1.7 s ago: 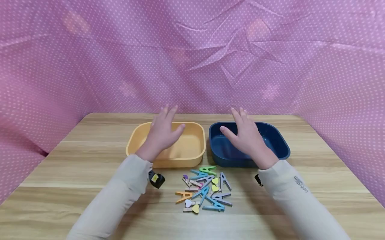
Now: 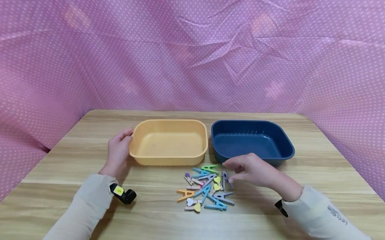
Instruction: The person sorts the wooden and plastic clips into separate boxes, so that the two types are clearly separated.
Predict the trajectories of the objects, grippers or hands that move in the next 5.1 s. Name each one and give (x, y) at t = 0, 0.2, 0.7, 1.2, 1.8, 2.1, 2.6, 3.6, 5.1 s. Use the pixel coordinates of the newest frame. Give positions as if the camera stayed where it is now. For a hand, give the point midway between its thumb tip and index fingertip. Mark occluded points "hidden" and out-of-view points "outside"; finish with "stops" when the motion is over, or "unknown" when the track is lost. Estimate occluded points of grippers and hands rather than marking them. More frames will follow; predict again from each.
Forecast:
lavender plastic clip: (226, 179) (226, 179) (225, 179) (227, 177) (227, 176) (227, 176) (226, 179) (219, 167) (198, 137)
right hand: (223, 173) (223, 177) (222, 180) (224, 175) (223, 175) (226, 175) (226, 177) (218, 166) (195, 136)

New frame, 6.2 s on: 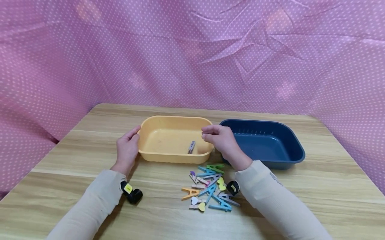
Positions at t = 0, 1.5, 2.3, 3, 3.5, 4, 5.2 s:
lavender plastic clip: (227, 198) (227, 198) (227, 198) (228, 199) (230, 199) (229, 191) (219, 163)
right hand: (200, 133) (217, 165) (227, 188) (229, 196) (230, 193) (230, 190) (219, 164)

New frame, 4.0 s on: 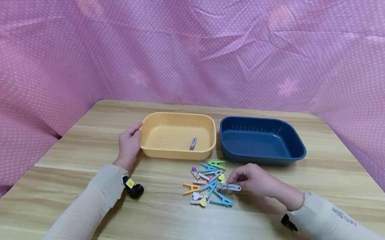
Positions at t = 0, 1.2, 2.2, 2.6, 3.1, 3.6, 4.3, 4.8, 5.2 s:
lavender plastic clip: (229, 187) (220, 158) (210, 136) (204, 129) (171, 128) stops
right hand: (230, 185) (220, 160) (209, 140) (205, 133) (200, 132) (205, 138) (207, 153) (210, 163) (214, 172)

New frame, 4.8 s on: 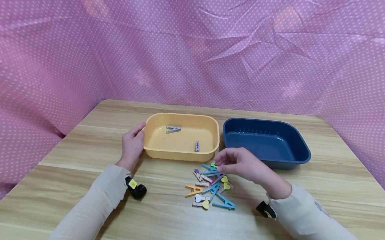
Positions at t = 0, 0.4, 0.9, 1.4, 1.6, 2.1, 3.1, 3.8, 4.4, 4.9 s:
light blue plastic clip: (226, 203) (226, 203) (226, 203) (226, 203) (224, 203) (223, 203) (221, 197) (217, 180) (213, 162) (211, 153)
right hand: (213, 165) (217, 174) (219, 187) (219, 199) (220, 202) (220, 203) (221, 198) (217, 181) (214, 163) (211, 156)

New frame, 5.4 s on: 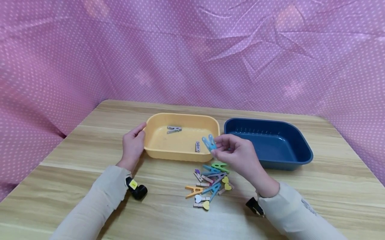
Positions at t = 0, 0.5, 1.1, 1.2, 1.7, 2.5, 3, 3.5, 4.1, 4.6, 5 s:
light blue plastic clip: (210, 143) (209, 136) (209, 129) (209, 128) (191, 134) stops
right hand: (211, 147) (210, 139) (208, 131) (208, 129) (210, 128) (209, 137) (209, 149) (208, 161) (207, 179) (206, 188) (206, 192)

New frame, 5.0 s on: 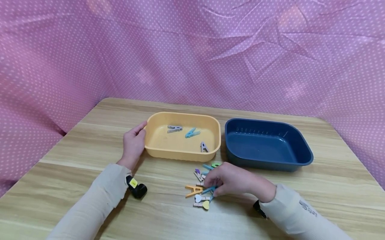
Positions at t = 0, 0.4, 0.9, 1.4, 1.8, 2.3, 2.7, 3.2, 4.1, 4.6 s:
light blue plastic clip: (211, 191) (212, 191) (212, 190) (213, 189) (213, 190) (212, 185) (211, 176) (212, 157) (199, 128) (189, 144)
right hand: (206, 191) (206, 193) (206, 190) (207, 190) (209, 193) (210, 185) (210, 176) (209, 158) (197, 129) (197, 130)

